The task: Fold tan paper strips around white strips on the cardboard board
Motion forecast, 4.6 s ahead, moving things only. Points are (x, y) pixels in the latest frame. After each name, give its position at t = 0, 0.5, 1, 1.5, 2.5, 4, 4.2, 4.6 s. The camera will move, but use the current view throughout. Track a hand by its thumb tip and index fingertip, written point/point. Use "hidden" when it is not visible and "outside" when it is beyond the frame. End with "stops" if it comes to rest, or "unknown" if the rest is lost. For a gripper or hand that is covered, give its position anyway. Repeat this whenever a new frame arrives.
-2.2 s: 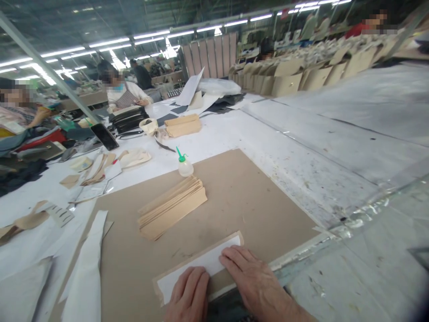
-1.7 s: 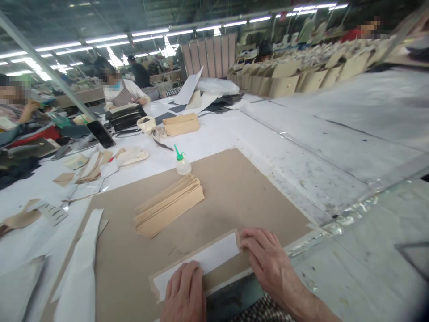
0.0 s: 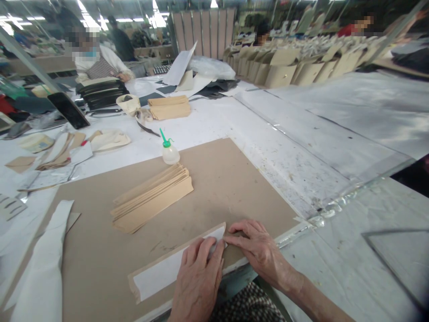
left hand: (218, 259)/(224, 241) (218, 260)/(223, 246) (219, 260)/(223, 252) (213, 248)/(219, 240) (212, 248)/(219, 235) stops
right hand: (239, 239)/(221, 237) (238, 243)/(220, 238) (239, 242)/(228, 247) (238, 237)/(224, 235) (239, 229)/(224, 228) (238, 228)/(224, 228) (240, 232)/(225, 232) (233, 236)/(222, 234)

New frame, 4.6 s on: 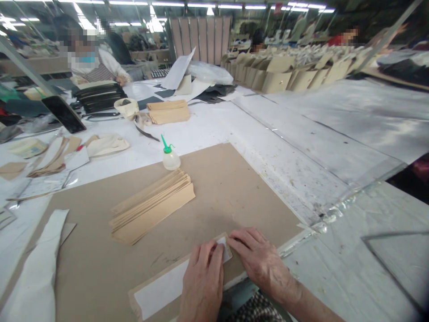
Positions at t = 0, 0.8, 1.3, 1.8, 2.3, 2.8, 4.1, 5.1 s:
tan paper strip with white lining: (182, 277) (189, 269) (185, 269) (184, 267) (186, 265) (187, 264) stops
left hand: (218, 259)/(224, 246) (144, 289)/(145, 281) (132, 301)/(127, 291) (123, 312)/(119, 287) outside/(135, 310) outside/(140, 302) outside/(138, 300) (123, 303)/(131, 293)
right hand: (238, 246)/(227, 243) (231, 245)/(229, 240) (160, 316)/(140, 320) (162, 310)/(143, 318) (163, 311)/(139, 318) (163, 311)/(136, 319) (162, 310)/(139, 311) (155, 311)/(136, 299)

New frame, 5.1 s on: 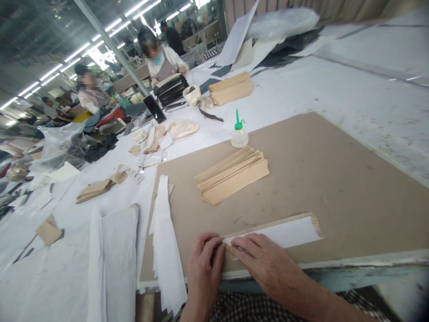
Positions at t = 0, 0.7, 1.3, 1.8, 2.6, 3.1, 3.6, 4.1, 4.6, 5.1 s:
tan paper strip with white lining: (271, 233) (271, 234) (272, 234) (272, 235) (278, 242) (270, 253) (268, 251) (267, 249) (266, 247) (267, 253)
left hand: (218, 247)/(222, 243) (219, 248)/(220, 245) (223, 255)/(229, 246) (222, 253)/(227, 246) (230, 257)/(217, 232) (229, 262)/(225, 235) (217, 247)/(218, 248) (215, 248)/(222, 249) (225, 258)/(226, 254) (229, 258)/(243, 241)
right hand: (243, 262)/(227, 248) (243, 263)/(228, 249) (243, 262)/(227, 248) (243, 261)/(227, 248) (241, 255)/(237, 242) (242, 257)/(236, 249) (234, 247)/(233, 247) (239, 244)/(231, 247) (240, 257)/(232, 248) (266, 249)/(258, 245)

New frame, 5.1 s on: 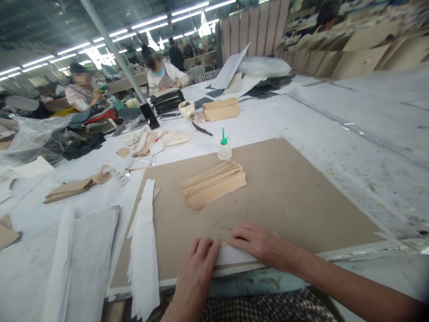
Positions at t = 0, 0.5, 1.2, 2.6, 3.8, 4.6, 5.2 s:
tan paper strip with white lining: (238, 252) (244, 253) (241, 253) (245, 255) (249, 253) (241, 264) (270, 274)
left hand: (205, 257)/(219, 241) (207, 262)/(224, 244) (214, 259)/(219, 244) (273, 246)/(281, 240) (223, 259)/(226, 247) (269, 269)/(274, 250) (276, 271)/(266, 254)
right hand: (237, 248)/(231, 245) (268, 246)/(260, 243) (271, 248)/(263, 243) (296, 255)/(286, 248) (293, 258)/(275, 242) (324, 275)/(309, 259) (311, 296)/(288, 262)

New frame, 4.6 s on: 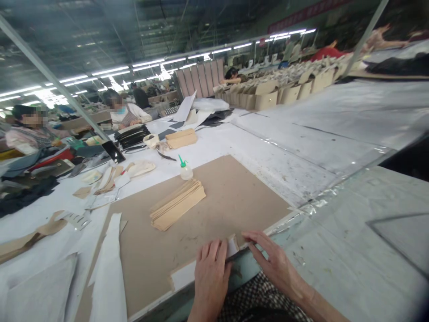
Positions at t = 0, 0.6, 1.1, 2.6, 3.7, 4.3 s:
tan paper strip with white lining: (203, 262) (211, 252) (215, 264) (185, 211) (178, 207) (178, 207)
left hand: (225, 258)/(226, 240) (211, 247)/(210, 241) (194, 255)/(191, 248) (157, 221)/(156, 229) outside (157, 225)/(149, 225)
right hand: (253, 244)/(243, 236) (233, 256)/(224, 240) (215, 257)/(217, 265) (208, 187)/(208, 194) (213, 198)/(217, 204) (214, 206)/(220, 214)

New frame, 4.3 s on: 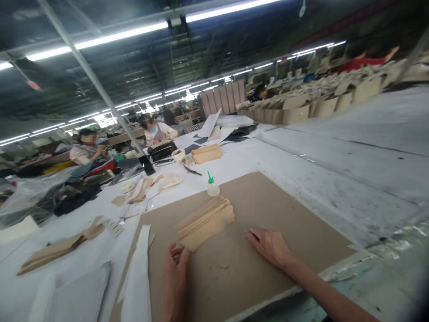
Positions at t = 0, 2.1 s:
left hand: (186, 247)/(176, 244) (175, 244)/(172, 241)
right hand: (247, 232)/(254, 243) (236, 215)/(237, 220)

